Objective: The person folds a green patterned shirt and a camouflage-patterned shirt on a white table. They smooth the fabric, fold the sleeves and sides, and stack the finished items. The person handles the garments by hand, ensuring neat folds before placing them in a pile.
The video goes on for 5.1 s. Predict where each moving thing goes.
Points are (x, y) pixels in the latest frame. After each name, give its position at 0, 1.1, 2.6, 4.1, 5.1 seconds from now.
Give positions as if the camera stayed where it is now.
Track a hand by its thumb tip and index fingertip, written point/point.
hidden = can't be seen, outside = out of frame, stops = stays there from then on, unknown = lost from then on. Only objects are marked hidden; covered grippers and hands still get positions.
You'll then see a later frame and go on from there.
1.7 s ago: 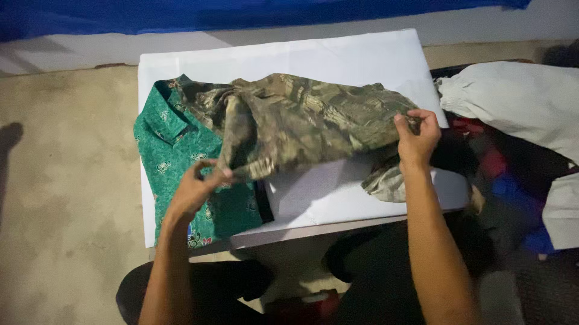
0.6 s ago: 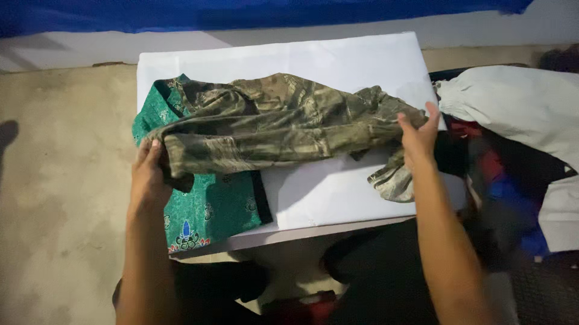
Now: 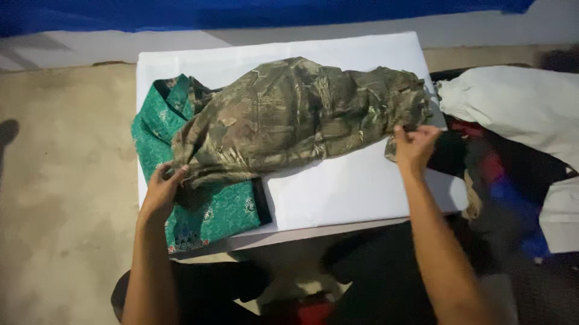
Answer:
camouflage long-sleeve shirt: (294, 117) (296, 124) (297, 147) (292, 149) (285, 135)
left hand: (184, 170)/(183, 166) (180, 170)/(188, 160) (209, 103)/(200, 94) (194, 69)/(193, 68) (183, 66)/(184, 66)
right hand: (394, 133)/(416, 126) (372, 135)/(387, 115) (355, 88)/(353, 78) (335, 103)/(340, 100) (350, 72)/(358, 72)

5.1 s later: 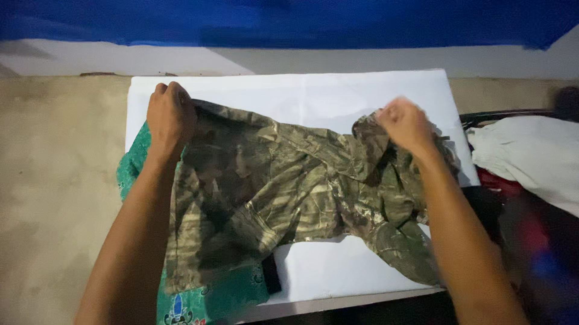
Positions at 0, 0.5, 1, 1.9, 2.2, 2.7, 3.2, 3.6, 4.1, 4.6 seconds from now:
camouflage long-sleeve shirt: (299, 185) (305, 168) (301, 183) (303, 170) (300, 161) (303, 164) (303, 158) (307, 170) (312, 185) (306, 184)
left hand: (182, 99)/(183, 100) (176, 97)/(176, 95) (178, 98)/(177, 97) (175, 98)/(172, 99) (165, 80)/(160, 81) (270, 237)/(262, 208) (250, 225)/(244, 219) (206, 239)/(215, 222) (171, 270)/(171, 258) (178, 281)/(185, 268)
right hand: (377, 116)/(386, 115) (478, 68)/(476, 70) (385, 142)/(396, 149) (458, 98)/(454, 95) (461, 57)/(459, 56) (343, 217)/(349, 199) (360, 205)/(361, 200) (383, 229)/(374, 201) (444, 232)/(431, 217) (454, 242)/(438, 227)

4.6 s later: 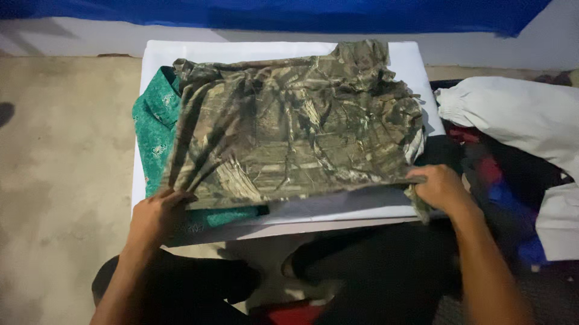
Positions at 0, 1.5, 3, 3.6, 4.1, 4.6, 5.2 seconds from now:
camouflage long-sleeve shirt: (294, 131) (302, 148) (300, 142) (296, 135) (289, 132) stops
left hand: (186, 206)/(192, 196) (181, 60)/(175, 56) (260, 89)/(245, 61) (274, 135)/(267, 103) (257, 198)/(255, 163) (257, 229)/(264, 182) (248, 217)/(254, 205)
right hand: (420, 185)/(408, 175) (377, 97)/(401, 91) (353, 70)/(364, 54) (329, 144)/(336, 117) (370, 181)/(381, 158) (348, 219)/(351, 195) (368, 202)/(360, 184)

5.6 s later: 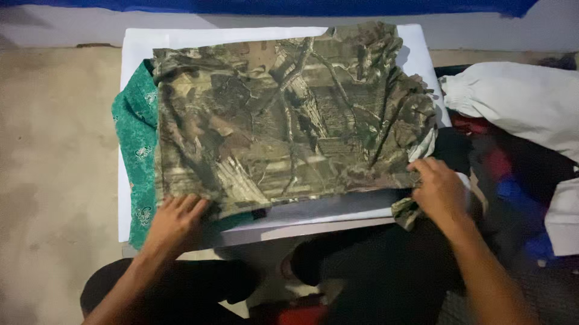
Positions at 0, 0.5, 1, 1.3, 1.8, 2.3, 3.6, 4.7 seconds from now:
camouflage long-sleeve shirt: (285, 122) (282, 119) (279, 120) (281, 117) (284, 109) (285, 106) (284, 112) (289, 111)
left hand: (195, 224)/(206, 199) (169, 222)/(170, 208) (163, 215)/(168, 206) (157, 210)/(163, 206) (160, 148)/(159, 148) (164, 152)/(156, 146) (140, 156)/(152, 166) (167, 169)/(166, 164)
right hand: (416, 191)/(409, 169) (488, 176)/(483, 165) (525, 173)/(520, 153) (527, 169)/(524, 150) (497, 81)/(485, 66) (418, 73)/(435, 39) (430, 140)/(435, 144) (429, 139)/(434, 140)

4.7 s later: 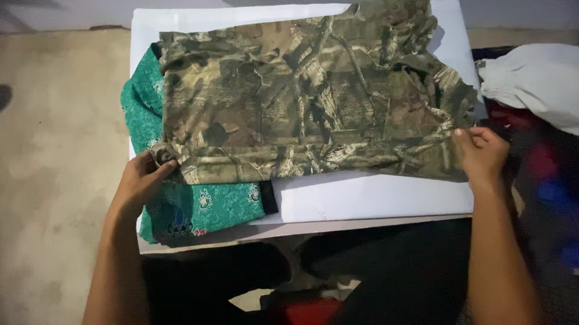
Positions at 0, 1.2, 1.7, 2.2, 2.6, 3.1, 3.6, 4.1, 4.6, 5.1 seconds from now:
camouflage long-sleeve shirt: (303, 101) (303, 98) (301, 102) (305, 103) (307, 101) (306, 101) (305, 107) (299, 102) (316, 102) (310, 98)
left hand: (174, 163)/(173, 157) (173, 152)/(162, 132) (155, 147)/(146, 142) (168, 140)/(158, 136) (159, 129)/(151, 127) (162, 129)/(143, 126) (370, 102)/(358, 98) (393, 81)/(398, 67) (402, 33)/(401, 25) (359, 25)/(372, 27)
right hand: (457, 134)/(463, 134) (436, 159)/(460, 126) (451, 153)/(461, 132) (454, 147)/(459, 140) (466, 124)/(468, 120) (456, 131)/(457, 127) (449, 121)/(451, 122) (425, 138)/(431, 134) (436, 129)/(444, 131) (432, 129)/(445, 133)

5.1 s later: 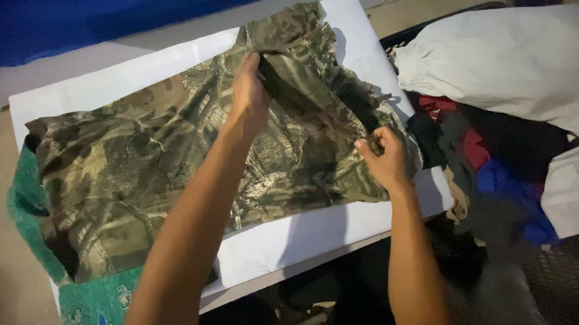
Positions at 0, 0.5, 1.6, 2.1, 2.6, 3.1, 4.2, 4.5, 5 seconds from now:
left hand: (253, 60)/(268, 58) (246, 90)/(256, 84) (243, 110)/(244, 105) (225, 103)/(231, 106) (264, 129)/(248, 103) (134, 118)/(142, 112) (153, 199)/(150, 189) (155, 211)/(145, 179) (137, 208)/(145, 194)
right hand: (357, 143)/(372, 144) (356, 144)/(375, 148) (348, 145)/(363, 133) (296, 174)/(296, 165) (295, 175)/(297, 166) (297, 172)/(303, 164) (327, 171)/(324, 153) (325, 164)/(320, 149) (336, 170)/(335, 159)

